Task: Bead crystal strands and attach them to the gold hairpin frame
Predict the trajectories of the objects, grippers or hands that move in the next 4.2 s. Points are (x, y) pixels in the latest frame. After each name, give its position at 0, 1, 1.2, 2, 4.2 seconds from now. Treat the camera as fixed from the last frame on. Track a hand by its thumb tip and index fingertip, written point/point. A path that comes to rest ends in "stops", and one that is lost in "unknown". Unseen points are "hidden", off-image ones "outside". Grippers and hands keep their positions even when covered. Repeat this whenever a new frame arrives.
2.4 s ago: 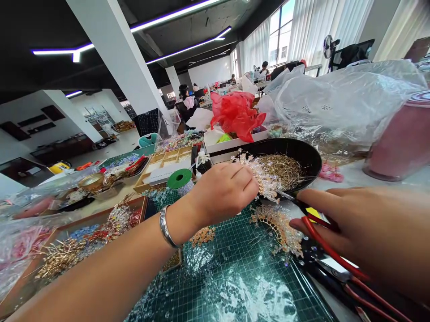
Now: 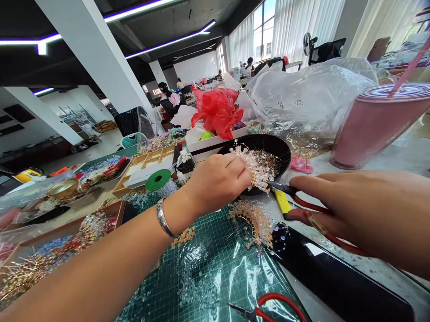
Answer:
crystal-beaded gold hairpin: (255, 170) (256, 168) (257, 170) (253, 165) outside
red-handled scissors: (304, 202) (291, 194) (290, 193) (282, 185) (298, 309)
right hand: (302, 206)/(296, 195) (291, 196)/(289, 190) (288, 198)/(288, 192) (284, 186)/(278, 181) unknown

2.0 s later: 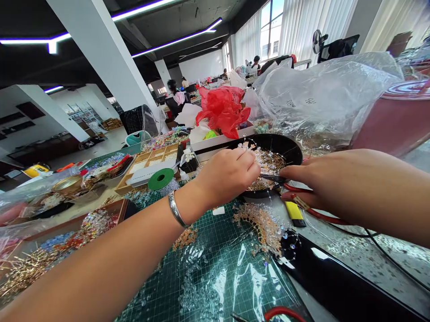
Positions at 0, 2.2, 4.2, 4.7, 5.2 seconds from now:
crystal-beaded gold hairpin: (261, 166) outside outside stops
red-handled scissors: (294, 190) outside stops

